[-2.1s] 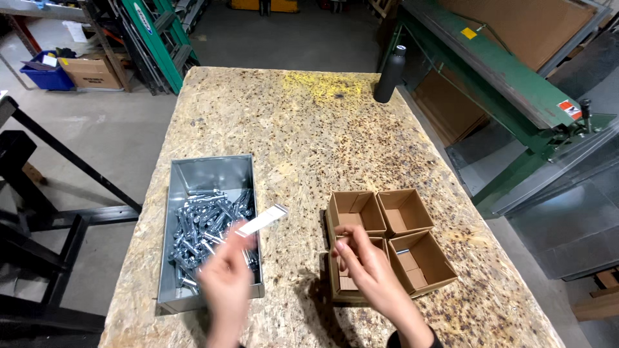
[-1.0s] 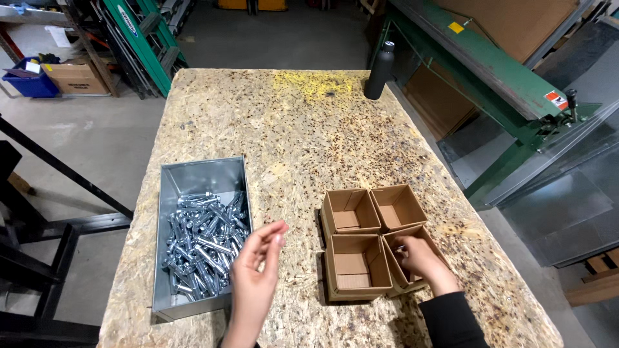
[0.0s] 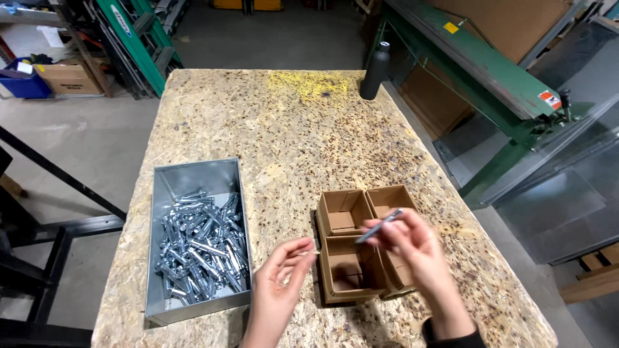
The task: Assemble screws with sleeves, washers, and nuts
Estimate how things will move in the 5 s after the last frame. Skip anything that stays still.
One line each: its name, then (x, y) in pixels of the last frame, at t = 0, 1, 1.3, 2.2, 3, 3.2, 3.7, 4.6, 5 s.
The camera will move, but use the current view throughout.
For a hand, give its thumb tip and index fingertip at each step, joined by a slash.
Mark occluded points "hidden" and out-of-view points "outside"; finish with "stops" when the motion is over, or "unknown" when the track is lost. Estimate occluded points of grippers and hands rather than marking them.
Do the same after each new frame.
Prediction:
silver screw: (378, 226) (313, 242) (295, 226) (297, 224) (293, 221) (301, 224) (299, 221) (302, 215) (282, 198)
metal sleeve: hidden hidden hidden hidden (377, 191) (355, 212) (342, 205) (309, 213) (282, 197)
left hand: (309, 259)/(311, 240) (296, 260)/(297, 245) (277, 249)/(277, 234) (280, 244)/(280, 231) (276, 243)/(276, 228) (282, 244)/(281, 229) (280, 242)/(279, 228) (285, 227)/(285, 214) (263, 199)/(262, 195)
right hand: (385, 228)/(380, 226) (347, 238)/(340, 211) (385, 218)/(374, 203) (379, 221)/(369, 215) (386, 198)/(384, 184) (366, 215)/(355, 208) (355, 202)/(345, 197) (313, 213)/(307, 206) (341, 206)/(336, 203)

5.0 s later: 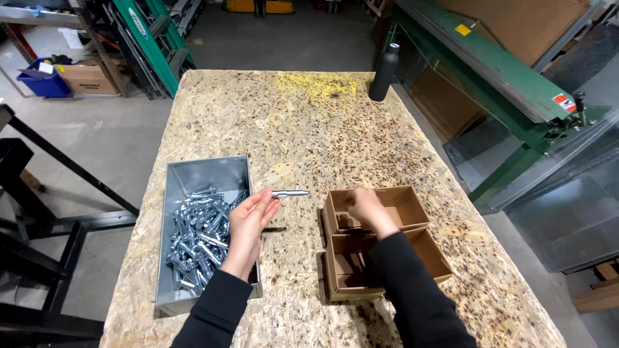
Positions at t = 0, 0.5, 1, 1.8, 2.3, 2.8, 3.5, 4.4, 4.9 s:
silver screw: (287, 194) (289, 202) (293, 205) (290, 207) (297, 207) (305, 212) (300, 213) (291, 215) (291, 216)
metal sleeve: (287, 194) (289, 202) (293, 205) (290, 207) (297, 207) (305, 212) (300, 213) (291, 215) (291, 216)
small metal washer: hidden hidden hidden hidden (322, 202) (322, 208) (314, 208) (306, 210) (305, 210)
left hand: (269, 195)/(268, 192) (269, 203)/(269, 201) (273, 209)/(271, 200) (270, 212)/(269, 202) (275, 215)/(275, 207) (286, 223)/(288, 215) (282, 226)/(284, 218) (272, 229)/(274, 221) (273, 229)/(275, 221)
right hand: (346, 205)/(342, 202) (343, 216)/(342, 217) (348, 218)/(346, 217) (357, 218)/(352, 217) (323, 212)/(329, 211) (317, 219)/(320, 211) (346, 275)/(345, 269) (362, 270)/(339, 248) (350, 289)/(341, 256)

